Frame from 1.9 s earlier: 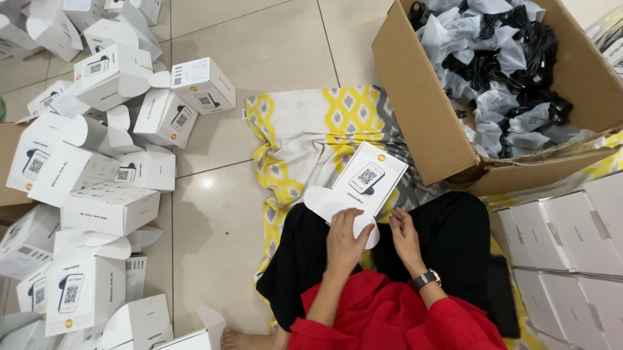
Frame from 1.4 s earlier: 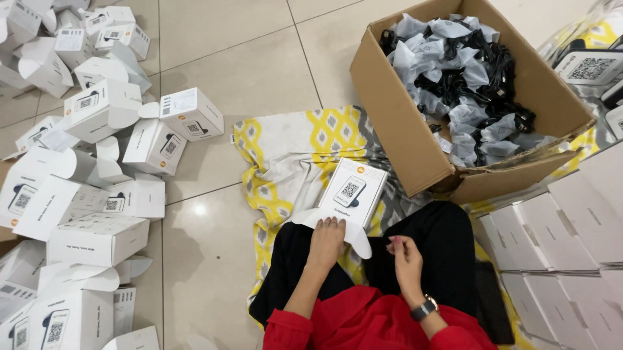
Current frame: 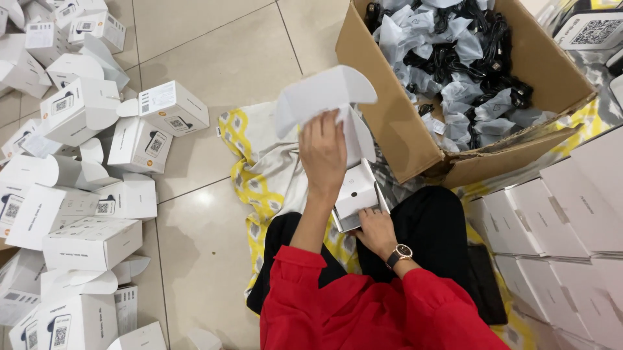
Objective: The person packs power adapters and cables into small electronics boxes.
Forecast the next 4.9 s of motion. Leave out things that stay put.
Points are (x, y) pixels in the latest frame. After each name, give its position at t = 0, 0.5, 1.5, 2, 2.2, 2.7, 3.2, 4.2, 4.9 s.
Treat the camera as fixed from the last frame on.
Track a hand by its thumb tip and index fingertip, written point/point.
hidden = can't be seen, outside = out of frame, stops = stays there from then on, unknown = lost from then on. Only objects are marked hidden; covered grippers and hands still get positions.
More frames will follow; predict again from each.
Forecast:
white JioVoiceBox box: (354, 190) (351, 189) (350, 185) (349, 182) (348, 178) (344, 183) stops
left hand: (338, 125)/(335, 112) (353, 205)/(341, 169) (352, 208)/(351, 205) (349, 204)/(351, 194) (359, 182)/(359, 175) (439, 118)/(441, 110) (465, 91)/(459, 52) (458, 99)/(458, 94) (341, 193)/(342, 198)
right hand: (350, 232)/(361, 213) (349, 231)/(361, 217) (355, 228)/(362, 217) (359, 223)/(359, 205) (424, 149)/(424, 143) (448, 125)/(449, 141) (451, 132)/(445, 141) (449, 135)/(445, 140) (457, 136)/(457, 147)

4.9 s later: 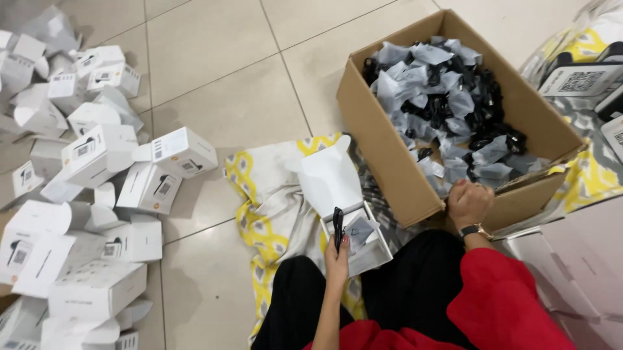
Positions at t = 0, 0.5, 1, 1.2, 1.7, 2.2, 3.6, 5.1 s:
coiled black cable: (338, 227) (357, 268) (344, 256) stops
power adapter in translucent bag: (359, 230) (378, 263) (384, 256) (379, 257) (381, 257) (379, 254) (375, 254) (364, 234)
left hand: (347, 239)/(348, 244) (361, 274)/(361, 271) (346, 263)/(338, 252) (361, 265)/(360, 260) (361, 265)/(361, 266) (351, 264)/(355, 263) (350, 262)/(357, 264) (372, 234)/(355, 235)
right hand: (461, 182)/(462, 191) (385, 256)/(380, 255) (403, 242)/(388, 236) (395, 241)/(381, 238) (396, 239)/(382, 237) (392, 241)/(384, 234) (375, 251)/(382, 239) (368, 259)/(377, 240)

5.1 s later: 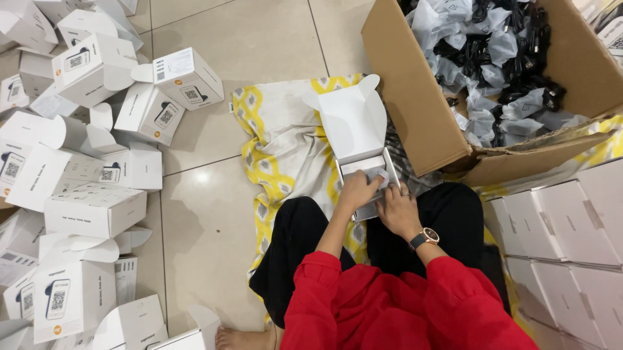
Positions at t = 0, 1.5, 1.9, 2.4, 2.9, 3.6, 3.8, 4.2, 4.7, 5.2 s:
white JioVoiceBox box: (366, 175) (366, 174) (365, 171) (367, 182) (367, 175) (383, 183) (371, 179) (368, 176) (370, 177) (363, 193)
left hand: (384, 179)/(365, 181) (366, 183)/(360, 169) (378, 200)/(371, 190) (357, 165)/(358, 165) (371, 189)/(368, 168) (371, 203)/(350, 188) (374, 206)/(352, 192) (355, 201)/(348, 193) (356, 201)/(352, 193) (343, 179)/(327, 167)
right hand: (377, 204)/(388, 186) (380, 205)/(384, 189) (378, 205)/(388, 178) (377, 203)/(396, 176) (382, 204)/(397, 178) (392, 193)/(414, 169) (392, 185)/(390, 180) (393, 183)/(394, 179) (390, 192)/(392, 188) (391, 178)/(391, 158)

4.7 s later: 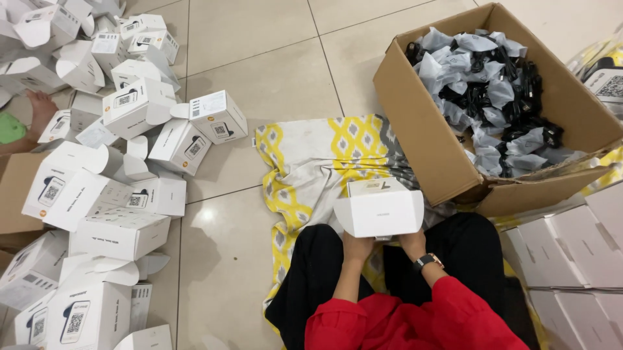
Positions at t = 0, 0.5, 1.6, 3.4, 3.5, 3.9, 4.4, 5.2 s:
white JioVoiceBox box: (382, 209) (380, 217) (378, 216) outside outside hidden outside hidden
left hand: (369, 230)/(365, 223) (362, 203)/(347, 192) (384, 243)/(354, 225) unknown
right hand: (400, 226)/(402, 223) (407, 205)/(406, 187) (394, 226)/(401, 225) outside outside outside unknown

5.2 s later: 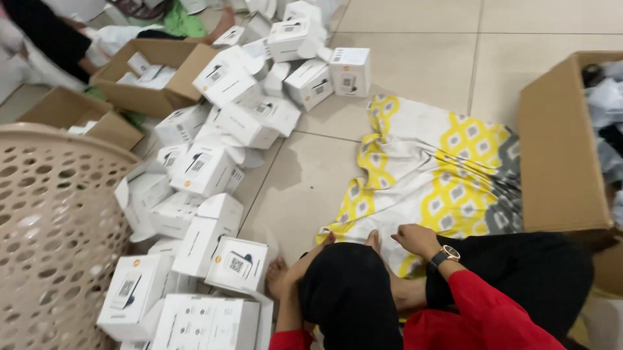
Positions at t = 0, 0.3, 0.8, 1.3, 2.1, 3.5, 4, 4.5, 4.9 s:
white JioVoiceBox box: (208, 235) (208, 235) (208, 235) (208, 235) (210, 222) (436, 209) (429, 205) (416, 196) (423, 217)
left hand: (318, 236)/(298, 236) (321, 244)/(288, 249) (314, 213)/(334, 229) (342, 231)/(371, 259) (222, 243)/(180, 245) (401, 203)/(382, 195) (408, 230)/(418, 243) (399, 225)/(412, 242) (408, 257)/(419, 263)
right hand: (392, 237)/(402, 238) (392, 268)/(412, 274) (414, 244)/(436, 255) (427, 208)/(446, 217) (420, 282)/(419, 277) (458, 233)/(467, 238) (468, 228)/(460, 226) unknown

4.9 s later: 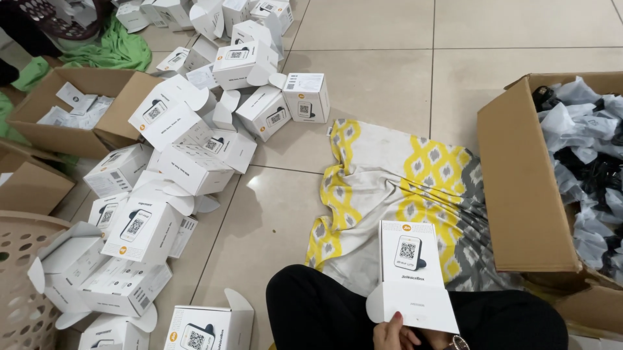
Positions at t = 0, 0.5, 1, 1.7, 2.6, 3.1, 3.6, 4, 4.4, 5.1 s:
white JioVoiceBox box: (412, 270) (411, 264) (409, 263) (413, 258) (416, 264) (418, 264) (412, 261) (412, 258) (413, 260) (417, 258)
small white cardboard insert: hidden hidden hidden (413, 253) (401, 240) (427, 250) (406, 240) (411, 242) (413, 245) (417, 248)
left hand: (398, 311)/(410, 315) (432, 243)/(414, 218) (417, 273)/(406, 244) (417, 279)/(412, 271) (392, 254)/(399, 232) (414, 243)/(426, 229) (413, 246)/(424, 223) (412, 255)/(416, 240) (423, 264)/(418, 248) (424, 280)/(420, 275)
right hand: (408, 344)/(411, 319) (392, 307)/(407, 281) (390, 305)/(405, 284) (395, 305)/(406, 304) (394, 303)/(406, 299) (394, 301)/(405, 298) (394, 301)/(403, 296) (393, 301)/(402, 294) (392, 302)/(402, 296) (585, 235)/(593, 230)

